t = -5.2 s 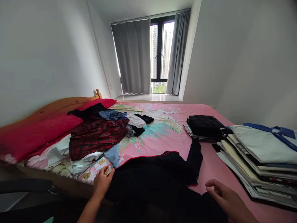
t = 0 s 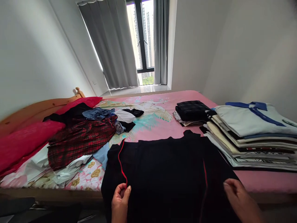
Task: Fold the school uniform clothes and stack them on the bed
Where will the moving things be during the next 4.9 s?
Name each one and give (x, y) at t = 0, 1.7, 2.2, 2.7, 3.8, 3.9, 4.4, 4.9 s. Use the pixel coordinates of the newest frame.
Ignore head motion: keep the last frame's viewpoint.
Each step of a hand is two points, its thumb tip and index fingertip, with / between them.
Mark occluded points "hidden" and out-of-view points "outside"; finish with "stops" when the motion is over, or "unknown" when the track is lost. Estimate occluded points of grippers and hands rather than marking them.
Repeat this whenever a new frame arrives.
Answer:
black cardigan with red trim: (165, 181) (169, 182) (170, 178) (171, 176) (166, 180) (167, 180) (166, 177) (166, 174)
left hand: (129, 188)/(127, 185) (161, 197)/(165, 195) (159, 164)/(157, 158) (164, 159)/(165, 160) (148, 163)/(150, 163) (158, 159)/(160, 159) (158, 155)/(159, 155) (159, 150)/(161, 151)

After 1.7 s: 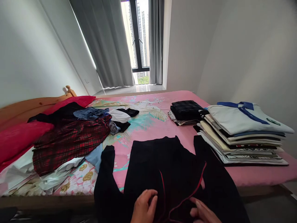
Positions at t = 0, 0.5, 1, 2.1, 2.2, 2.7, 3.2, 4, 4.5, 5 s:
black cardigan with red trim: (165, 183) (165, 178) (167, 176) (162, 180) (162, 180) (162, 177) (161, 174) (158, 173) (158, 169) (158, 165)
left hand: (157, 198)/(160, 196) (155, 165)/(152, 159) (159, 159)/(161, 160) (143, 164)/(145, 164) (153, 160)/(155, 160) (154, 155)/(155, 155) (155, 150)/(157, 151) (154, 148)/(155, 150) (156, 152)/(157, 153) (155, 152)/(156, 152)

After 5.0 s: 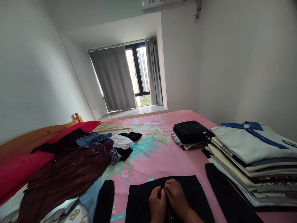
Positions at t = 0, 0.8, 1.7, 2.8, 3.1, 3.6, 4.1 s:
black cardigan with red trim: (167, 209) (166, 205) (167, 208) (169, 222) (166, 220) (165, 218) outside
left hand: (162, 189)/(163, 188) (162, 192)/(161, 192) (162, 193)/(164, 194) (164, 195)/(166, 194) (141, 190)/(139, 183) (124, 186)/(129, 192) (49, 192)/(58, 185)
right hand: (168, 188)/(165, 191) (167, 190)/(165, 194) (166, 190)/(166, 193) (168, 187)/(166, 189) (173, 182)/(170, 181) (193, 177)/(192, 177) (239, 146)/(227, 137)

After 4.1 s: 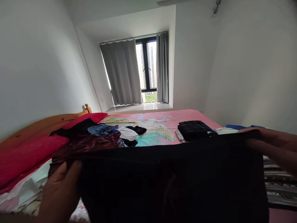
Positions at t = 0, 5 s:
black cardigan with red trim: (172, 189) (164, 192)
left hand: (87, 158)/(89, 156) (107, 215)/outside
right hand: (239, 140)/(229, 133) (183, 220)/(182, 209)

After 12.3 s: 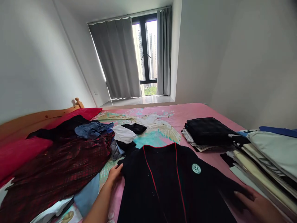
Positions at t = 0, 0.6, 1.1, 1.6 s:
right hand: (237, 190)/(236, 191) (211, 159)/(209, 158) (208, 164)/(207, 164) (209, 159)/(207, 157)

